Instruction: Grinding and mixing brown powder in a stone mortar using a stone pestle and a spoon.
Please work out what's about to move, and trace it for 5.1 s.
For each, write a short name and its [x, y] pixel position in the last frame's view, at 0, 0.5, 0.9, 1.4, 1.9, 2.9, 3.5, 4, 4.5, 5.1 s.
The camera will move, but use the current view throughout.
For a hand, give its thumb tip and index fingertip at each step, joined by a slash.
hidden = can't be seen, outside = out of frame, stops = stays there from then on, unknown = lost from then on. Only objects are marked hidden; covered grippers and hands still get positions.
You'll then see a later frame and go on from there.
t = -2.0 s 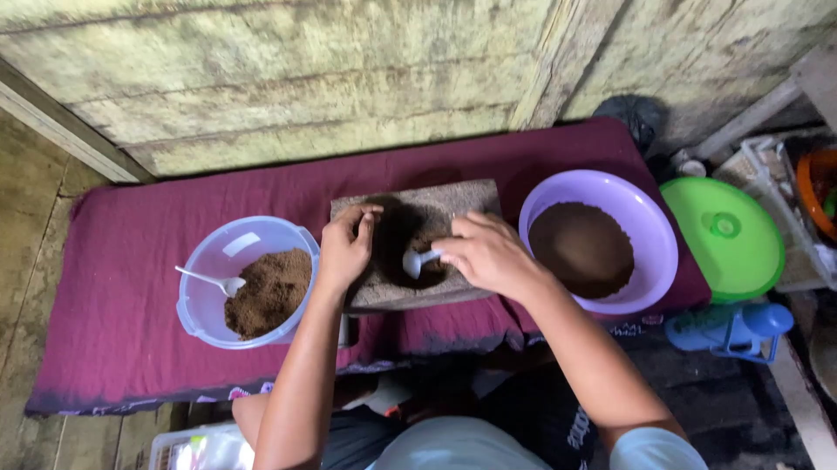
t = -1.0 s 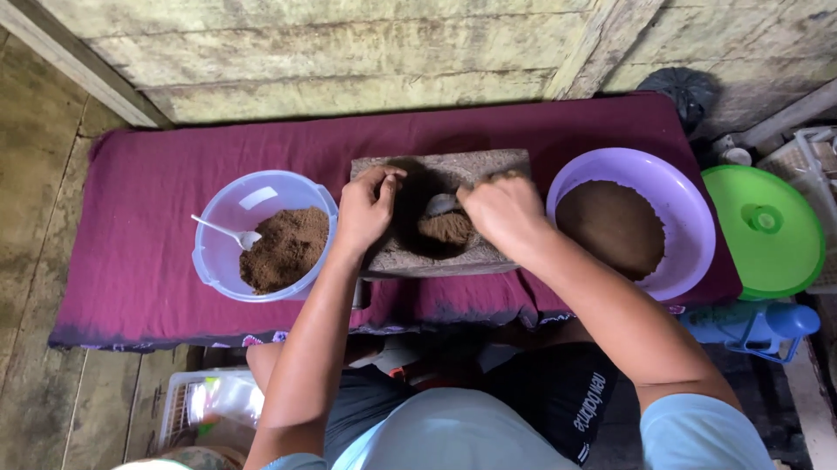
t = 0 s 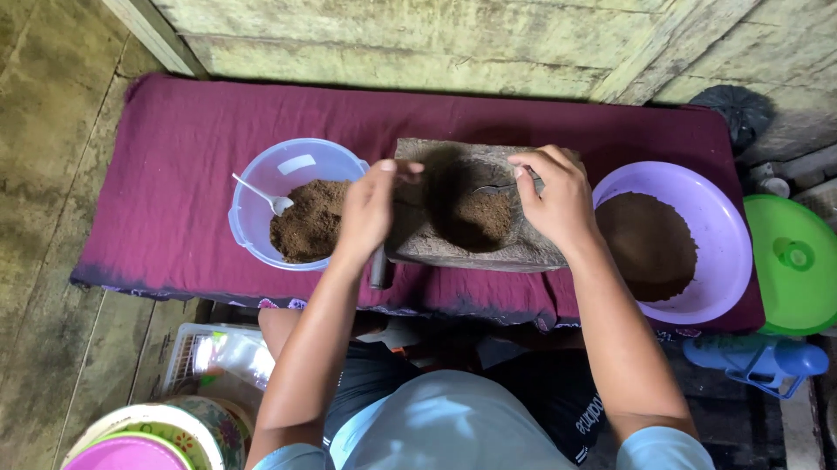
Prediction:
metal spoon: [507, 187] [521, 186] [521, 186] [521, 186] [521, 186] [496, 203] [497, 199] [499, 193] [514, 200] [470, 210]
translucent blue bucket of brown powder: [299, 205] [303, 205] [304, 201] [226, 182] [223, 182] [232, 180] stops
left hand: [386, 162]/[420, 167] [205, 195]/[223, 184] [226, 209]/[228, 201] [141, 182]/[153, 183] [139, 178]/[160, 183] [200, 171]/[223, 172] [427, 133]/[423, 129] stops
right hand: [521, 171]/[510, 162] [370, 162]/[359, 152] [344, 165]/[328, 141] [260, 140]/[250, 117] [260, 141]/[250, 116] [485, 182]/[480, 163] [506, 210]/[501, 199] [508, 185]/[491, 192] [516, 203]/[515, 207] [485, 211]/[477, 214]

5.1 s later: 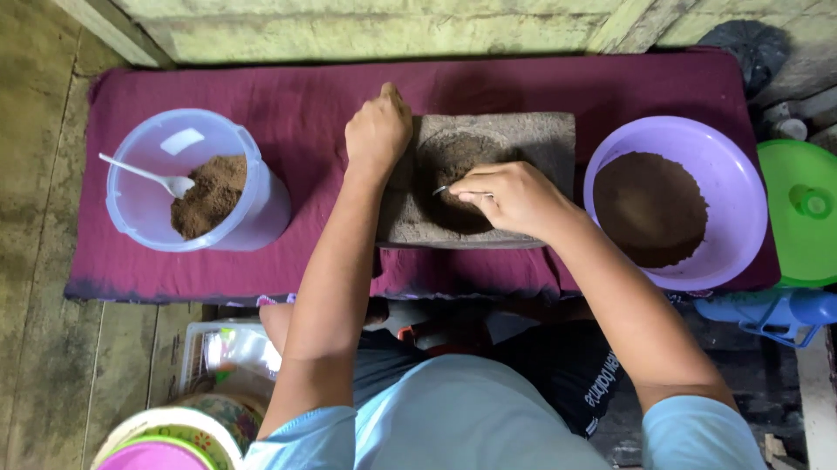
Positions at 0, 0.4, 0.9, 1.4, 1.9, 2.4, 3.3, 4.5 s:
metal spoon: [452, 189] [459, 185] [467, 179] [475, 174] [480, 139] [487, 180] [463, 188] [505, 182]
left hand: [397, 106]/[393, 108] [397, 107]/[394, 107] [393, 102]/[393, 107] [396, 101]/[394, 109] [396, 103]/[394, 109] [398, 106]/[395, 108] [397, 106]/[394, 109] [346, 188]/[349, 183]
right hand: [463, 193]/[455, 196] [468, 199]/[457, 209] [489, 147]/[485, 152] [470, 175]/[463, 176] [477, 142]/[462, 145] [482, 183]/[492, 195] [462, 194]/[463, 199] [516, 191]/[506, 179]

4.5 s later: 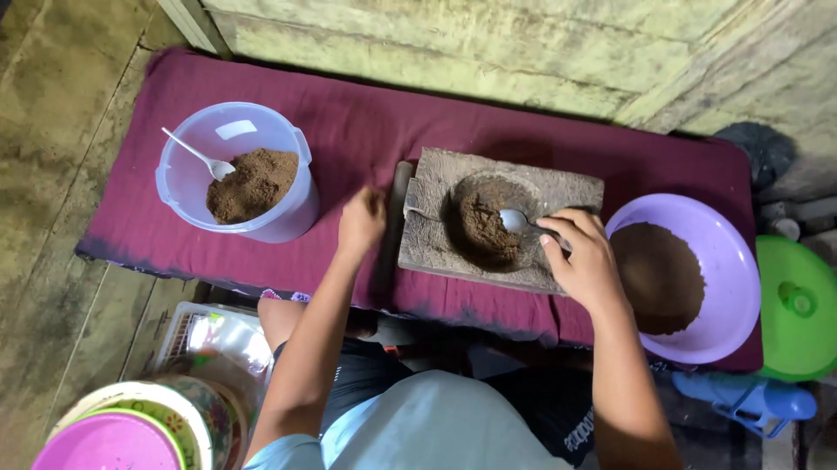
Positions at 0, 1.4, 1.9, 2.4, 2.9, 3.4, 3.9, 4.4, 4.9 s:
metal spoon: [534, 227] [518, 231] [518, 231] [518, 231] [537, 236] [527, 212] [541, 137] hidden hidden
dark stone pestle: [392, 225] [346, 214] [376, 213] [432, 148] [463, 163] [456, 163] [495, 185] [485, 202] [487, 206]
left hand: [379, 202]/[382, 198] [311, 250]/[328, 242] [298, 243]/[325, 233] [372, 102]/[390, 116] [468, 115]/[467, 122] [468, 123]/[462, 140] [522, 158]/[515, 176] [521, 187]/[514, 206] [517, 192]/[515, 210]
right hand: [545, 238]/[538, 225] [507, 196]/[493, 182] [473, 142]/[443, 157] [556, 190]/[533, 189] [545, 257]/[546, 232] [540, 228]/[530, 229] [553, 160]/[546, 155] [550, 156]/[550, 167] [547, 156]/[549, 169]

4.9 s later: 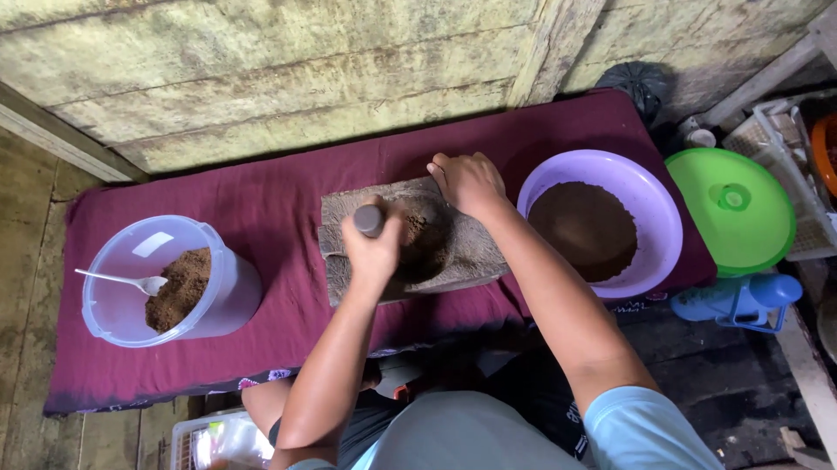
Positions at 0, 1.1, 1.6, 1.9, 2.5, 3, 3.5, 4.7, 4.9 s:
dark stone pestle: [379, 230] [378, 214] [358, 215] [359, 226] [371, 224] [388, 226] [381, 215] [382, 219] [377, 225]
left hand: [398, 209]/[401, 224] [399, 187]/[390, 208] [381, 178]/[380, 201] [374, 195]/[374, 215] [403, 196]/[398, 218] [427, 202]/[418, 221] [411, 187]/[407, 211] [405, 208]/[406, 216] [415, 193]/[407, 218]

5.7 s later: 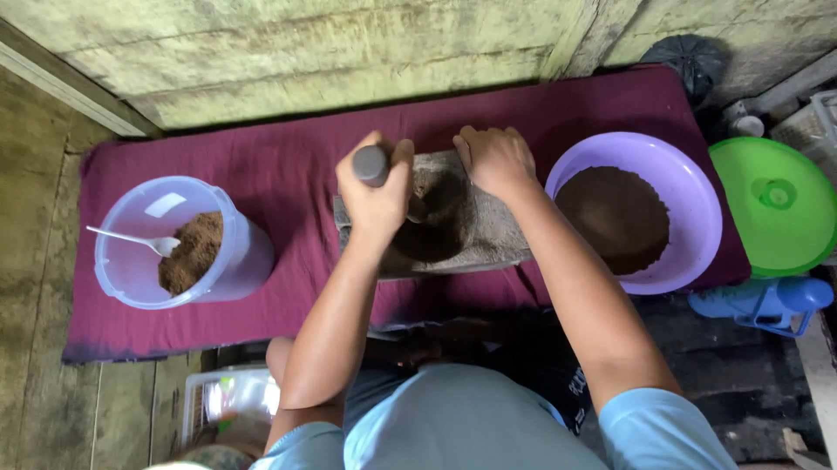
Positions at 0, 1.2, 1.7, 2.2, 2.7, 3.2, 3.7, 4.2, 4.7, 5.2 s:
metal spoon: hidden hidden hidden hidden hidden hidden hidden [458, 178] [462, 204] [454, 215]
dark stone pestle: [386, 180] [420, 226] [411, 212] [381, 214] [370, 204] [383, 193] [403, 178] [377, 156] [370, 165] [365, 161]
left hand: [403, 147]/[403, 169] [451, 198]/[443, 220] [440, 191]/[429, 211] [408, 187]/[403, 210] [393, 171]/[389, 199] [413, 168]/[410, 189] [421, 149]/[422, 156] [391, 125]/[382, 126] [366, 123]/[378, 119] [359, 121]/[364, 119]
right hand: [456, 135]/[472, 155] [458, 141]/[469, 144] [455, 136]/[469, 147] [456, 137]/[472, 153] [457, 137]/[470, 153] [457, 136]/[470, 154] [475, 126]/[476, 135] [471, 185]/[455, 177] [470, 207]/[467, 212] [462, 223]/[452, 217]

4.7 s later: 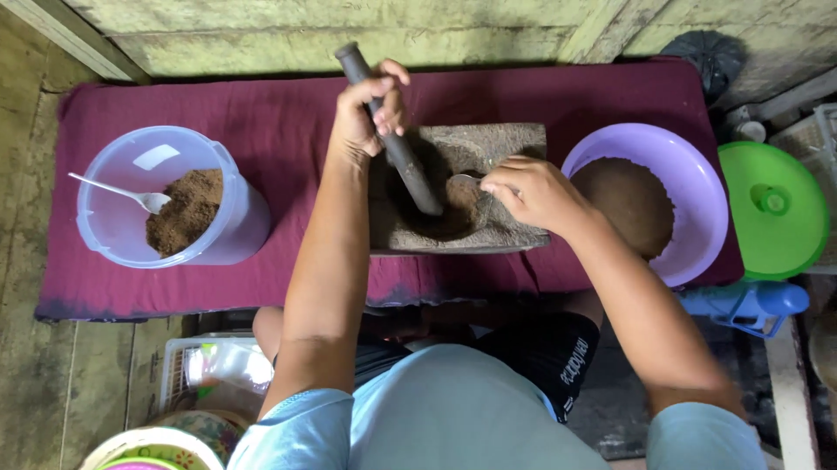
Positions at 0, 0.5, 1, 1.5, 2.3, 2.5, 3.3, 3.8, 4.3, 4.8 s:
metal spoon: [481, 181] [471, 193] [461, 186] [455, 177] [465, 186] [456, 176] [464, 193] [461, 177] [470, 224] hidden
dark stone pestle: [390, 132] [384, 127] [386, 128] [379, 125] [382, 125] [382, 125] [385, 125] [382, 129] [376, 119] [374, 119]
left hand: [390, 85]/[402, 81] [381, 82]/[387, 80] [392, 91]/[404, 87] [377, 79]/[390, 75] [384, 85]/[397, 80] [384, 82]/[397, 79] [387, 85]/[398, 82] [382, 87]/[391, 83] [362, 78]/[366, 73] [357, 76]/[361, 72]
right hand: [490, 185]/[486, 190] [479, 202]/[469, 194] [476, 196]/[463, 197] [467, 183]/[476, 195] [482, 185]/[472, 188] [468, 175]/[474, 193] [476, 195]/[465, 194] [471, 171]/[462, 172] [487, 224]/[472, 230] [456, 207]/[439, 216]

